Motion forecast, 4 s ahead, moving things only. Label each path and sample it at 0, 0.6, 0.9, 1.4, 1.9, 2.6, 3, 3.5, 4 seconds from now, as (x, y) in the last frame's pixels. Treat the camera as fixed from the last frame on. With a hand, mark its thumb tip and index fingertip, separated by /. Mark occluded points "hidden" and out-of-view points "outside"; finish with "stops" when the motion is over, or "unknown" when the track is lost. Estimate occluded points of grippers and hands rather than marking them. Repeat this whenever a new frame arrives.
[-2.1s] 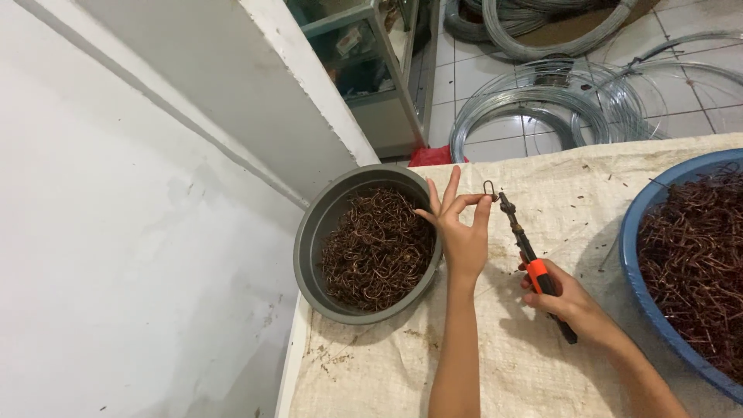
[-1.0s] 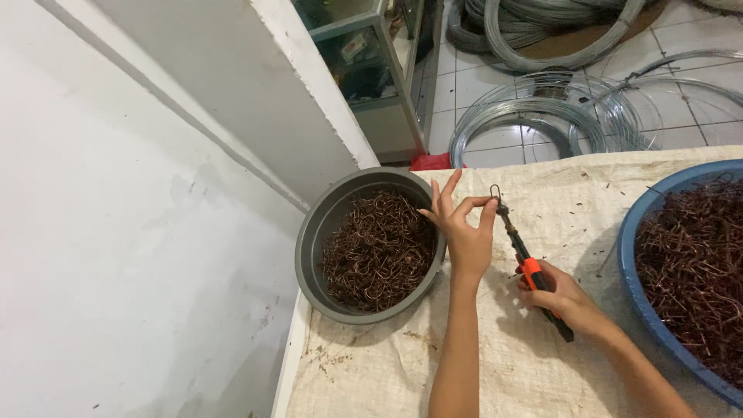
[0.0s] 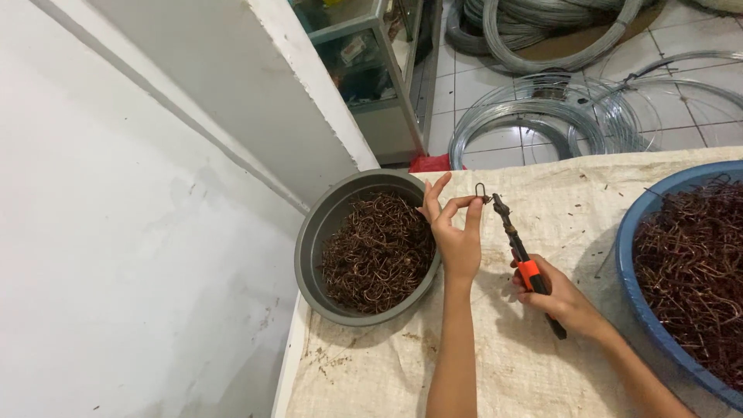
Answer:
small bent copper wire piece: (482, 193) (481, 194) (491, 194) (505, 193) (500, 193) stops
left hand: (479, 198)/(480, 201) (480, 200)/(481, 204) (489, 200)/(490, 207) (502, 200)/(505, 206) (496, 199)/(499, 205) (489, 199)/(492, 204) (496, 201)/(500, 207) (491, 199)/(493, 213) (494, 200)/(494, 215)
right hand: (519, 296)/(511, 269) (515, 296)/(507, 264) (518, 297)/(511, 265) (522, 305)/(517, 283) stops

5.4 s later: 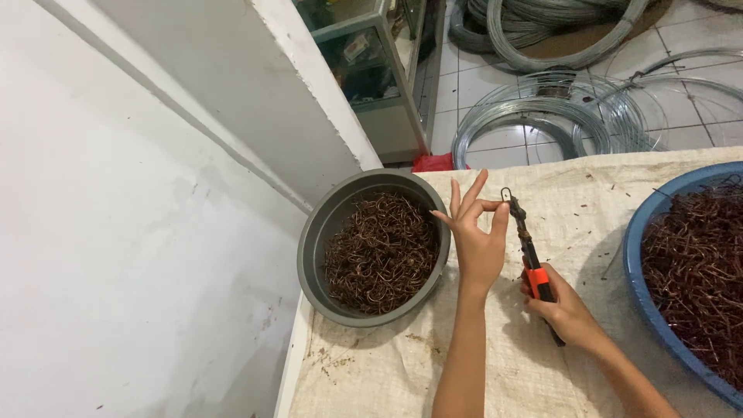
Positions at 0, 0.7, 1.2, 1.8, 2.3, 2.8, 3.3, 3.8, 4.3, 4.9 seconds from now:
left hand: (506, 203)/(504, 218) (499, 205)/(502, 216) (510, 206)/(510, 214) (503, 205)/(505, 213) (511, 206)/(510, 215) (500, 207)/(500, 210) (496, 206)/(499, 211) (500, 206)/(501, 214) (504, 210)/(503, 218) (511, 214)/(506, 187)
right hand: (526, 304)/(525, 284) (529, 302)/(524, 286) (527, 313)/(527, 302) (530, 305)/(517, 279) (528, 275)/(537, 247) (526, 294)/(520, 280) (523, 288)/(518, 277) (525, 292)/(520, 286) stops

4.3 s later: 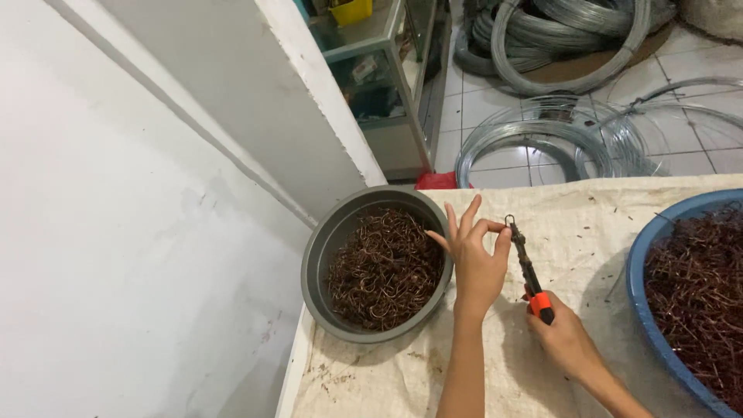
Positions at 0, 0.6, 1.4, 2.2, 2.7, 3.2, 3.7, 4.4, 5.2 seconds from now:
black and orange wire cutters: (534, 290) (532, 290) (535, 289) (534, 293) (537, 294) (536, 295) (536, 292) (537, 297) (550, 296)
left hand: (508, 232)/(506, 241) (514, 236)/(510, 210) (518, 235)/(514, 208) (514, 237)/(513, 217) (513, 241)/(510, 212) (518, 240)/(513, 218) (519, 241)/(517, 216) (517, 240)/(507, 229) (505, 232)/(503, 236)
right hand: (530, 314)/(525, 307) (528, 314)/(522, 307) (529, 314)/(521, 300) (531, 319)/(522, 312) (532, 321)/(526, 315) (533, 321)/(521, 311) (531, 316)/(525, 313) (532, 327)/(532, 324) (543, 327)/(532, 309)

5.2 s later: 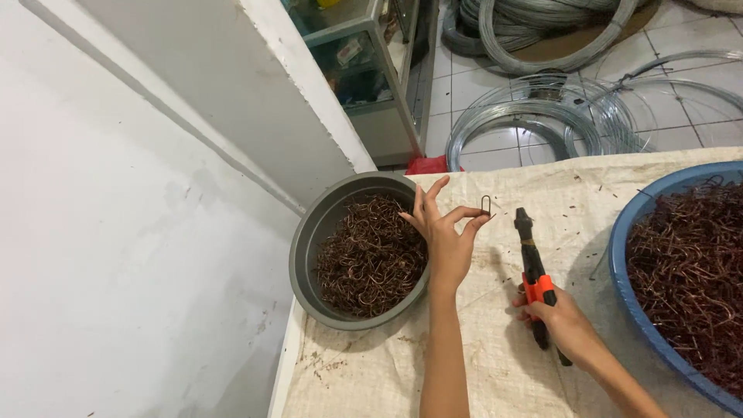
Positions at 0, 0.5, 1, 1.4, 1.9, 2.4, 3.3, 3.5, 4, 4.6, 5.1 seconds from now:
small bent copper wire piece: (486, 208) (503, 207) (498, 206) (494, 204) (494, 205) (495, 205) (492, 203) (494, 204) (508, 207) (504, 206) (501, 209)
left hand: (487, 215)/(486, 219) (505, 217)/(502, 221) (499, 215)/(498, 218) (495, 214)/(493, 218) (499, 212)/(496, 218) (498, 212)/(496, 220) (493, 214)/(491, 218) (495, 213)/(493, 220) (506, 217)/(504, 222) (501, 218)/(500, 220) (501, 223)/(500, 224)
right hand: (529, 307)/(518, 290) (526, 310)/(515, 293) (522, 312)/(511, 294) (528, 311)/(515, 297) (525, 314)/(512, 304) (522, 313)/(511, 301) (523, 315)/(512, 295) (522, 312)/(513, 297) (526, 312)/(516, 305) stops

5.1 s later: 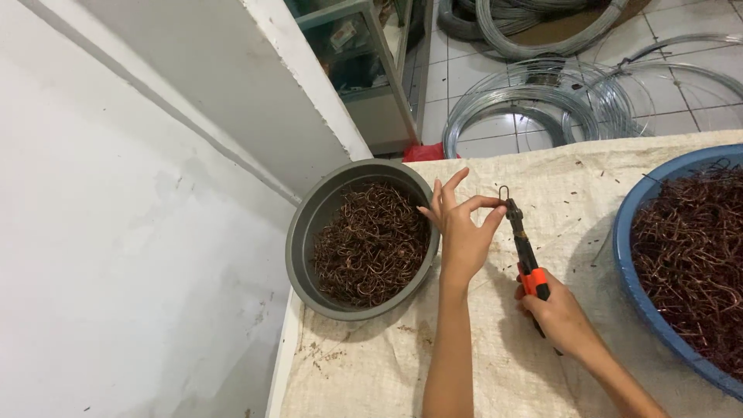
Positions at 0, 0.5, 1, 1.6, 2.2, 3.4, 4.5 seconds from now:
black and orange wire cutters: (531, 268) (533, 268) (530, 269) (532, 271) (531, 283) (536, 278) (544, 278)
small bent copper wire piece: (504, 195) (511, 194) (513, 195) (514, 197) (522, 206) stops
right hand: (526, 300)/(519, 292) (530, 302)/(516, 278) (524, 298)/(515, 283) (520, 317)/(521, 301) (522, 328)/(526, 321) (530, 323)/(525, 309) (530, 299)/(546, 308)

